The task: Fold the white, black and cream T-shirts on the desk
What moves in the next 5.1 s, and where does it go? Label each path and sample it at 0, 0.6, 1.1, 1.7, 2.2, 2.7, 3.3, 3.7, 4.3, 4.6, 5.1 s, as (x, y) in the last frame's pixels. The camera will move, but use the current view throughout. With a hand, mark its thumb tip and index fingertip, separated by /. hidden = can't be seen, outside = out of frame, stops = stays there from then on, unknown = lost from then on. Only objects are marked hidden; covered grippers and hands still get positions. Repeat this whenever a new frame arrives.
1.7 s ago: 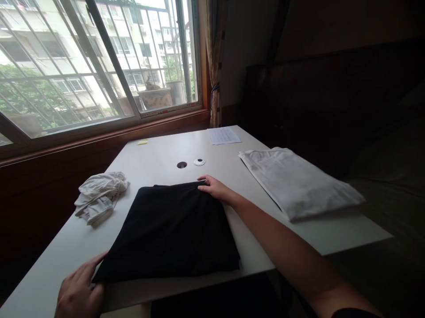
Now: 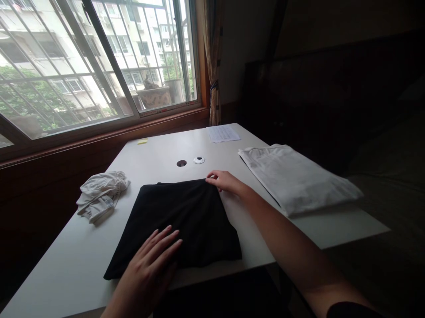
left hand: (169, 263)/(184, 242) (232, 268)/(232, 228) (176, 204)/(179, 190) (161, 204)/(166, 190) (162, 206)/(166, 191) (170, 229)/(179, 209) (159, 242)/(167, 219) (160, 243)/(167, 219) (159, 190)/(161, 182) (154, 195)/(156, 189) (155, 189)/(156, 187)
right hand: (206, 180)/(207, 179) (207, 186)/(206, 182) (207, 187)/(205, 182) (180, 227)/(168, 213) (191, 240)/(176, 225) (205, 250)/(187, 232) (208, 238)/(193, 218) (178, 215)/(172, 199) (192, 200)/(189, 184) (194, 199)/(191, 184) (201, 190)/(199, 182)

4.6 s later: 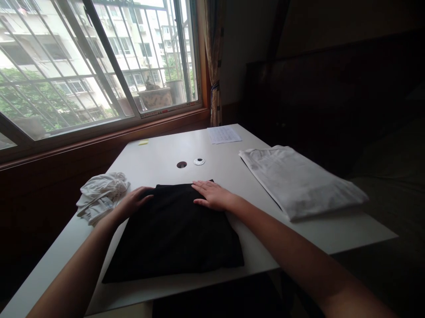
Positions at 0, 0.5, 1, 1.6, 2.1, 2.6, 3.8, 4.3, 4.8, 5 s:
black T-shirt: (178, 231) (178, 232) (177, 231) (178, 231) (179, 229) (179, 229) (178, 228) (172, 220) stops
left hand: (153, 197)/(155, 191) (154, 191)/(155, 189) (156, 189)/(162, 185) (157, 189)/(161, 189) (163, 189)/(163, 189) (162, 189)/(162, 188) (145, 205)/(140, 189) (144, 200)/(142, 185) (164, 194)/(165, 182) (161, 192)/(162, 180)
right hand: (194, 202)/(191, 186) (201, 193)/(198, 184) (203, 186)/(202, 183) (207, 183)/(208, 184) (208, 182)/(209, 182) (211, 180)/(214, 180) (227, 230)/(220, 225) (216, 227)/(215, 222) (218, 229)/(216, 224) (219, 230)/(215, 225)

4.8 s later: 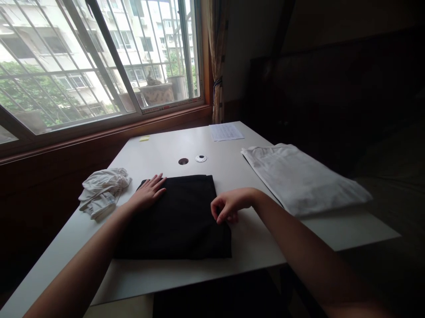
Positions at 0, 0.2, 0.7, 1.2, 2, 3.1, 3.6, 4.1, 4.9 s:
black T-shirt: (174, 218) (173, 219) (171, 217) (174, 219) (173, 219) (170, 219) (168, 219) (161, 206) (186, 208)
left hand: (165, 190)/(166, 178) (163, 188)/(164, 176) (202, 260)/(213, 230) (170, 199)/(172, 185) (129, 224)/(141, 215) (104, 256)/(124, 242) (105, 255)/(119, 241) unknown
right hand: (221, 226)/(218, 220) (222, 226)/(217, 222) (219, 215)/(214, 216) (209, 198)/(209, 197) (211, 195)/(211, 195) (228, 259)/(225, 258) (230, 245)/(224, 248) (244, 159)/(250, 144) (212, 169)/(212, 164)

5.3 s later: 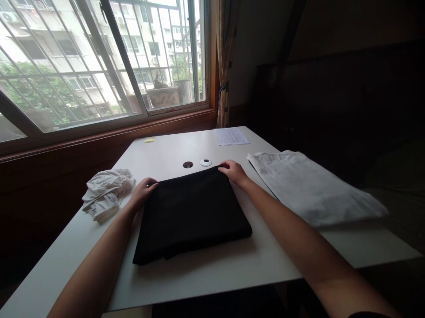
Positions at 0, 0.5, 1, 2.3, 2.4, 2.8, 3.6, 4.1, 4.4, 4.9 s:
black T-shirt: (191, 212) (191, 211) (189, 211) (189, 211) (189, 211) (189, 212) (199, 217) (214, 212) stops
left hand: (159, 184)/(158, 184) (158, 183)/(158, 182) (171, 191)/(175, 184) (164, 188)/(167, 182) (161, 186)/(162, 181) (154, 185)/(153, 179) (154, 204)/(158, 191) (176, 253)/(177, 257) (178, 227)/(182, 220) (187, 186)/(182, 179)
right hand: (219, 168)/(219, 167) (219, 170)/(219, 165) (193, 220)/(185, 205) (175, 305)/(161, 292) (179, 296)/(166, 290) (203, 241)/(194, 239) (241, 216)/(236, 219) (245, 188)/(237, 190) (244, 179)/(241, 176) (239, 189)/(242, 178)

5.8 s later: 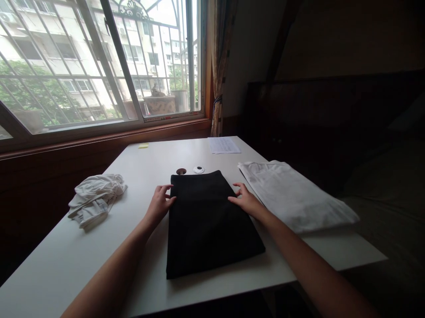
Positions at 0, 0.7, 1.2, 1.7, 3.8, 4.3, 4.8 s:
black T-shirt: (209, 223) (208, 222) (208, 223) (208, 221) (298, 193) stops
left hand: (177, 196)/(174, 188) (176, 197)/(170, 188) (182, 205)/(171, 187) (184, 201)/(169, 180) (281, 214)/(282, 208) (260, 215)/(262, 196) (186, 197)/(189, 184)
right hand: (229, 197)/(233, 186) (229, 197)/(232, 188) (232, 203)/(234, 186) (228, 206)/(226, 183) (330, 190)/(324, 183) (289, 178)/(287, 170) (245, 170)/(243, 164)

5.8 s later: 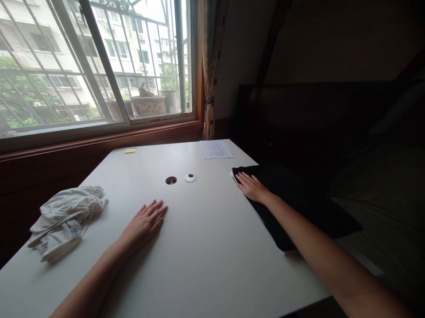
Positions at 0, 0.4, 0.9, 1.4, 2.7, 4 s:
crumpled cream T-shirt: (68, 218) (68, 218) (68, 218) (68, 213) (176, 211) (185, 206)
left hand: (161, 220)/(167, 207) (161, 220)/(167, 208) (155, 218)/(161, 210) (94, 210)/(85, 201) (160, 220)/(162, 220) (153, 227)/(154, 214)
right hand: (238, 184)/(236, 175) (218, 204)/(214, 195) (191, 228)/(185, 214) (194, 225)/(187, 214) (201, 214)/(198, 215) (235, 186)/(235, 185)

